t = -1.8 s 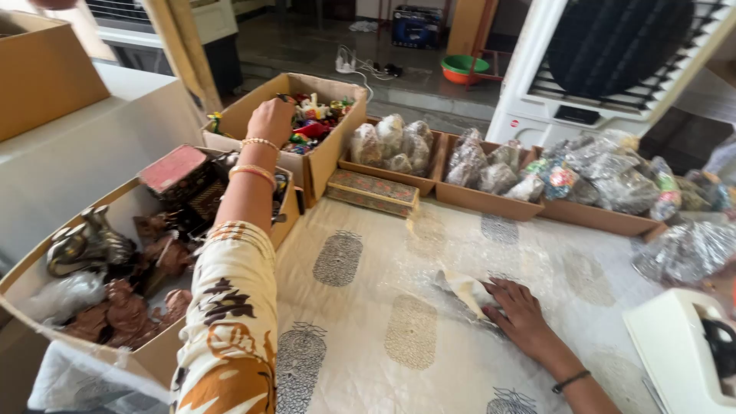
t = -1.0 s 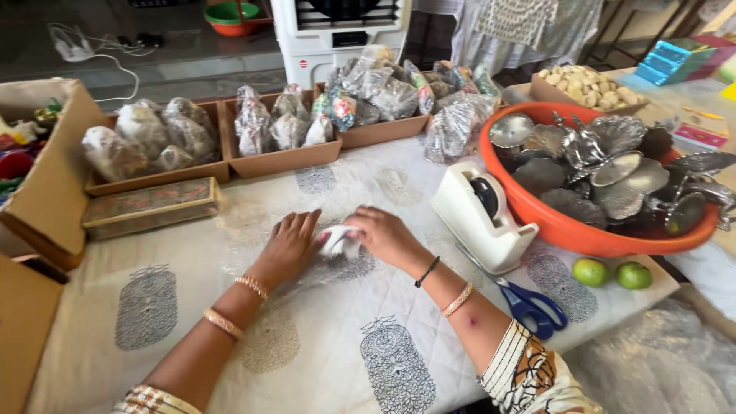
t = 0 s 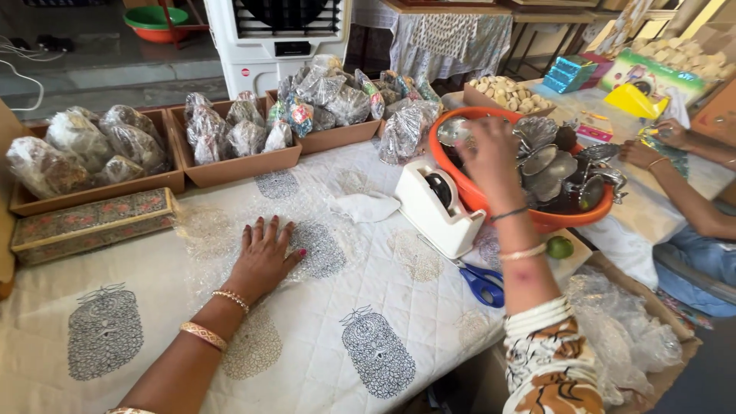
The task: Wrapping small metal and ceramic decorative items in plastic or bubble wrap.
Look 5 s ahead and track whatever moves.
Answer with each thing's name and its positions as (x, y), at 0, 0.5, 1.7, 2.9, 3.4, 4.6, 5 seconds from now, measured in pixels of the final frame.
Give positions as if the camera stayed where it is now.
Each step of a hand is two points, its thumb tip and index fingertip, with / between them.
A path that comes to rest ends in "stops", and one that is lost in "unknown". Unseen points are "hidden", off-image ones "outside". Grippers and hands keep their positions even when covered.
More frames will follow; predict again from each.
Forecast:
silver metal peacock figurine with scalloped dish tail: (529, 135) (524, 136) (277, 188) (266, 233) (268, 245) (267, 239) (278, 233)
small white wiping cloth: (363, 207) (363, 207) (363, 207) (358, 195) (264, 212) (277, 197) (250, 226)
left hand: (303, 253)/(290, 221) (303, 253)/(288, 222) (210, 204)/(237, 196) (250, 221)/(251, 202) (255, 226)/(257, 204) (254, 224)/(255, 204) (248, 220)/(257, 206)
right hand: (456, 143)/(465, 127) (516, 168)/(531, 136) (328, 206)/(333, 174) (359, 201)/(353, 199) (287, 223)/(254, 221) (284, 194)/(276, 186) (267, 258)/(254, 240)

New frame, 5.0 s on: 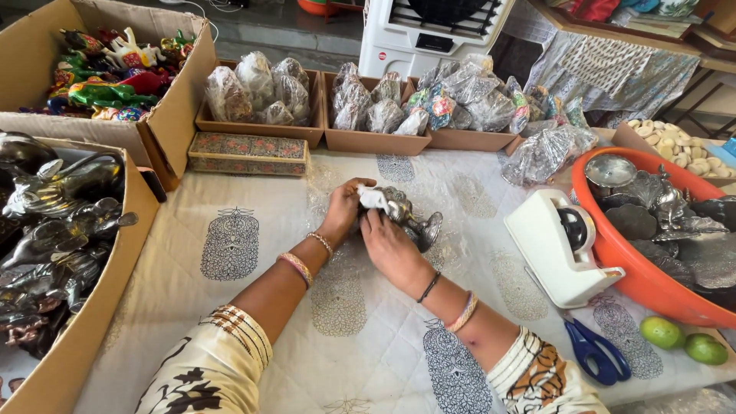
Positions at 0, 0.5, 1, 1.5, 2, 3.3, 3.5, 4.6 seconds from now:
silver metal peacock figurine with scalloped dish tail: (398, 215) (394, 218) (383, 218) (385, 219) (388, 219) (383, 196) (383, 194) (380, 188)
small white wiping cloth: (373, 199) (376, 222) (416, 229) (418, 215) (424, 215) (406, 209) (430, 191) (414, 211)
left hand: (362, 193)/(374, 184) (357, 206)/(375, 187) (358, 209)/(379, 188) (366, 199)/(381, 189) (368, 198)/(376, 185) (373, 187)/(378, 184) (367, 182)/(372, 187) (358, 176)/(365, 181)
right hand: (376, 233)/(370, 213) (375, 255)/(374, 252) (420, 227)/(418, 223) (424, 218)/(423, 207) (418, 230)/(414, 220) (395, 194)/(409, 193) (431, 169)/(429, 174) (408, 187)/(406, 190)

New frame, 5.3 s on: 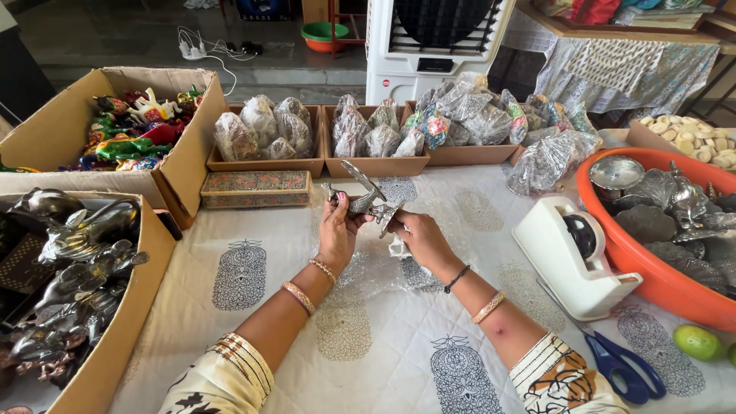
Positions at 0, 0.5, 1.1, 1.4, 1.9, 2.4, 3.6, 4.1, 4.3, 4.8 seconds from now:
silver metal peacock figurine with scalloped dish tail: (366, 200) (379, 204) (374, 201) (381, 207) (389, 209) (382, 213) (416, 190) (413, 202) (403, 210) (405, 214)
small white wiping cloth: (399, 244) (453, 221) (391, 227) (405, 215) (426, 198) (400, 202) (504, 211) stops
left hand: (342, 193)/(346, 195) (361, 199)/(367, 198) (361, 202)/(365, 197) (356, 197)/(362, 196) (376, 203)/(378, 207) (378, 205)/(376, 210) unknown
right hand: (392, 226)/(389, 224) (436, 200)/(435, 206) (388, 231)/(397, 208) (410, 209)/(404, 211) (426, 192)/(423, 191) (416, 235)/(411, 227) (421, 208)/(423, 175) (419, 217)/(421, 185) (414, 224)/(415, 189) (404, 234)/(400, 195)

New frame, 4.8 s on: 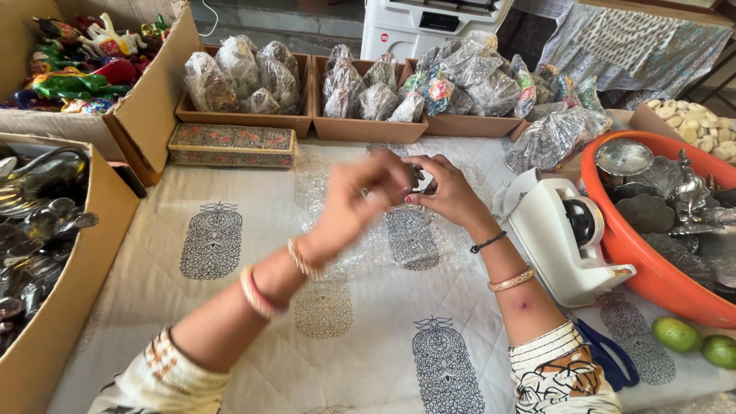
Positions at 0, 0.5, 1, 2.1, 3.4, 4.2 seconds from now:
silver metal peacock figurine with scalloped dish tail: (407, 182) (377, 190) (384, 195) (380, 196) (374, 197) (381, 203)
clear bubble wrap sheet: (368, 224) (360, 223) (360, 221) (360, 221) (353, 222) (373, 220)
left hand: (396, 199)/(403, 193) (336, 166)/(330, 162) (331, 188)/(323, 163) (329, 147)/(336, 149) (412, 235)/(425, 224) (354, 193)/(353, 191)
right hand: (404, 202)/(403, 160) (396, 213)/(385, 170) (414, 234)/(391, 176) (408, 233)/(395, 201) (391, 188)/(401, 179) (384, 190)/(401, 180)

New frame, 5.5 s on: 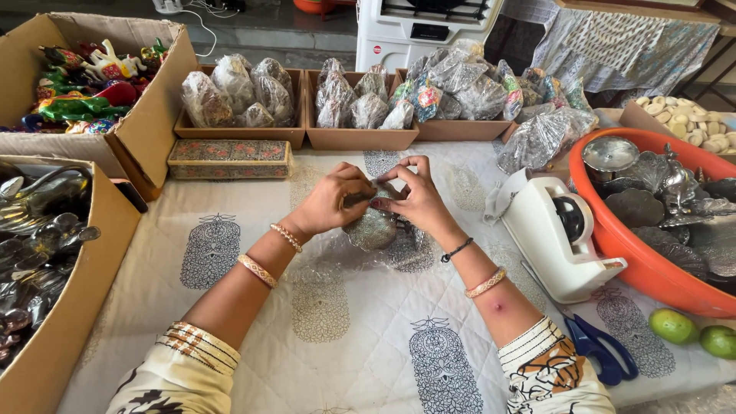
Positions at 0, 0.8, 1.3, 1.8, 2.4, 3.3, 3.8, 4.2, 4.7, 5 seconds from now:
clear bubble wrap sheet: (368, 236) (371, 229) (368, 232) (362, 236) (367, 234) (357, 241) (365, 240) (362, 234) (360, 233) (354, 228)
left hand: (367, 207)/(371, 193) (374, 227)/(374, 193) (372, 228)/(374, 192) (367, 225)/(381, 176) (372, 223)/(390, 191) (374, 222)/(386, 193) (374, 225)/(381, 186) (364, 206)/(363, 168) (349, 208)/(349, 177) (323, 171)/(332, 170)
right hand: (374, 204)/(382, 178) (403, 182)/(404, 146) (397, 197)/(388, 189) (395, 221)/(386, 206) (411, 191)/(408, 184) (373, 230)/(386, 219) (390, 189)/(381, 169) (377, 198)/(375, 174) (377, 198)/(371, 178) (375, 200)/(364, 189)

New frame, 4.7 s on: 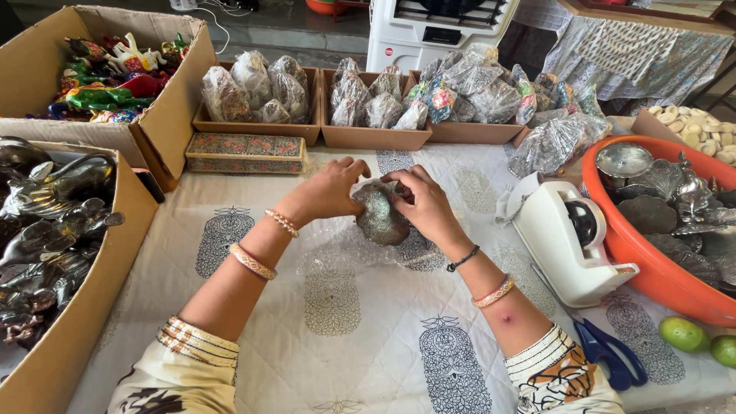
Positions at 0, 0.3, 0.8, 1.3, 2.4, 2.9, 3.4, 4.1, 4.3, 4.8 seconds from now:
clear bubble wrap sheet: (374, 232) (368, 228) (362, 218) (359, 216) (372, 233) stops
left hand: (363, 207)/(364, 176) (339, 170)/(348, 169) (395, 214)/(400, 199) (408, 232)/(411, 198) (381, 194)/(378, 174) (379, 193)/(370, 173) (336, 232)/(338, 221) (328, 232)/(353, 220) (340, 235)/(352, 230) (333, 250)/(351, 249)
right hand: (391, 199)/(387, 179) (390, 200)/(379, 188) (400, 196)/(398, 182) (389, 193)/(390, 185) (390, 199)/(397, 180) (391, 203)/(381, 179) (387, 203)/(378, 195) stops

